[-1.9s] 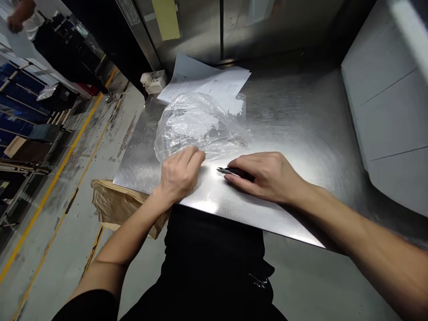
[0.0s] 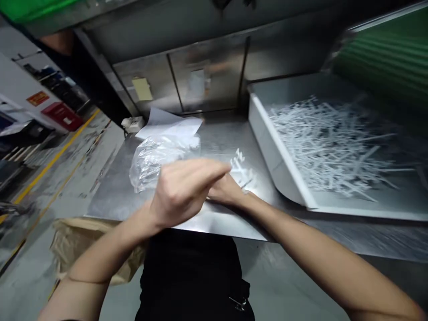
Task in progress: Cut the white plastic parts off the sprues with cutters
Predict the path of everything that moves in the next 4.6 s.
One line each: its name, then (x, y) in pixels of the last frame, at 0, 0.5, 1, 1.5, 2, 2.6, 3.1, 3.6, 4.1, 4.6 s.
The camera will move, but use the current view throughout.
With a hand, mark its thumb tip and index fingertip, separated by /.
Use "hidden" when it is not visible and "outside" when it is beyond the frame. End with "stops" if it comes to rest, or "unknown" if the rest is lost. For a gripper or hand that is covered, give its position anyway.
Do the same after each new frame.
small black cutters: (187, 187) (184, 189) (186, 170) (184, 178) (184, 177) (186, 172) (183, 176) (184, 173) (188, 173) (187, 177)
white plastic sprue: (240, 171) (185, 192) (178, 184) (181, 186) (181, 183) (181, 181) (182, 183) (183, 180) (177, 176) (177, 178)
left hand: (221, 169)/(236, 170) (182, 194)/(186, 193) (175, 186)/(173, 196) (180, 188)/(178, 196) (179, 187)/(180, 190) (176, 186)/(180, 184) (176, 186)/(180, 185) (177, 185)/(182, 183) (170, 182)/(176, 185) (170, 182)/(176, 181)
right hand: (193, 183)/(194, 185) (190, 190)/(197, 193) (187, 172)/(188, 172) (185, 178)/(185, 178) (184, 177)/(185, 179) (186, 172)/(188, 176) (183, 177)/(184, 177) (184, 173)/(187, 177) (188, 171)/(189, 174) (187, 177)/(189, 179)

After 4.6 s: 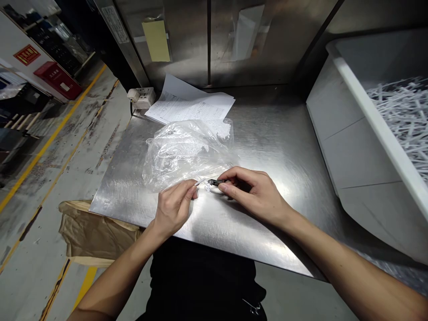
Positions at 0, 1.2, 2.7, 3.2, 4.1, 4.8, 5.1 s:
white plastic sprue: (205, 185) (203, 185) (204, 184) (211, 191) stops
left hand: (193, 187)/(201, 186) (192, 186)/(196, 184) (193, 186)/(197, 189) (200, 195)/(206, 198) (200, 197)/(207, 197) stops

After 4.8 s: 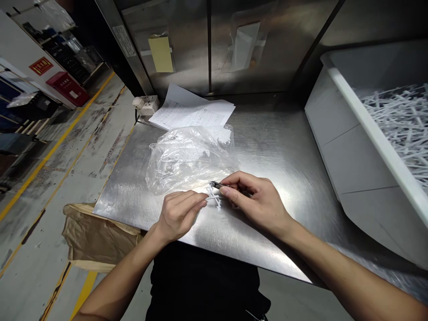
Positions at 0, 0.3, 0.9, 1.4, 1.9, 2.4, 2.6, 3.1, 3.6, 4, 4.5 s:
white plastic sprue: (214, 197) (213, 195) (213, 196) (213, 197) (213, 197) (212, 195) (209, 192) (205, 191) stops
left hand: (204, 201)/(210, 201) (203, 199)/(209, 198) (203, 198)/(209, 199) (203, 199)/(209, 199) (203, 199)/(210, 199) (205, 198)/(208, 198) (200, 195)/(205, 197) (195, 192)/(201, 193) (196, 193)/(201, 195) (194, 189)/(199, 192) (195, 189)/(199, 193)

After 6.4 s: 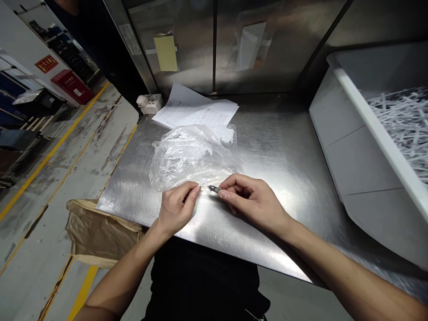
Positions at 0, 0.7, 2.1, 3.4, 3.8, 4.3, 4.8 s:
small black cutters: (216, 190) (220, 180) (221, 188) (220, 188) hidden hidden hidden
left hand: (199, 188)/(201, 191) (195, 187)/(197, 190) (164, 201)/(164, 198) (197, 219)/(218, 219) unknown
right hand: (216, 190)/(220, 195) (222, 181)/(225, 184) (221, 192)/(223, 190) (214, 194)/(219, 194) (219, 173)/(213, 169) (213, 176)/(209, 174) unknown

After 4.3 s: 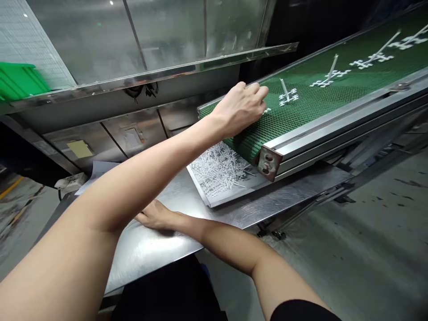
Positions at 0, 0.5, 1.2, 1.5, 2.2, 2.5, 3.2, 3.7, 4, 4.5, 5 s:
white plastic sprue: (265, 110) (173, 189) (125, 225) (127, 222) (131, 225) (131, 225) (133, 223) (131, 225) (132, 225) (132, 223) (123, 223)
left hand: (248, 88)/(244, 106) (169, 195)/(177, 193) (121, 231)/(129, 229) (124, 231)/(129, 227) (127, 233)/(130, 229) (127, 232)/(130, 230) (129, 231)/(133, 228) (127, 231)/(132, 228) (127, 231)/(133, 228) (128, 230)/(133, 227) (118, 230)/(124, 236)

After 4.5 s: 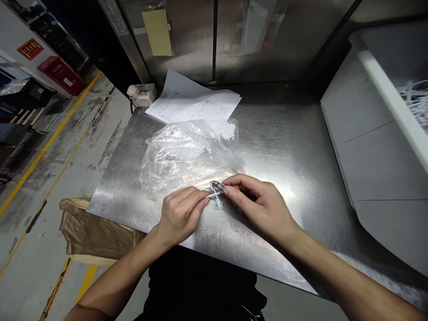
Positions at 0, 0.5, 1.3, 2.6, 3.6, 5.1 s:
white plastic sprue: (217, 195) (204, 189) (208, 192) (209, 188) (208, 192) (218, 199)
left hand: (207, 198)/(214, 197) (195, 192)/(200, 202) (196, 193)/(201, 203) (199, 190)/(204, 189) (200, 191)/(204, 190) (210, 203)/(212, 206)
right hand: (223, 186)/(220, 191) (225, 187)/(221, 186) (226, 192)/(221, 189) (225, 187)/(221, 189) (224, 195)/(219, 194) (224, 189)/(220, 189)

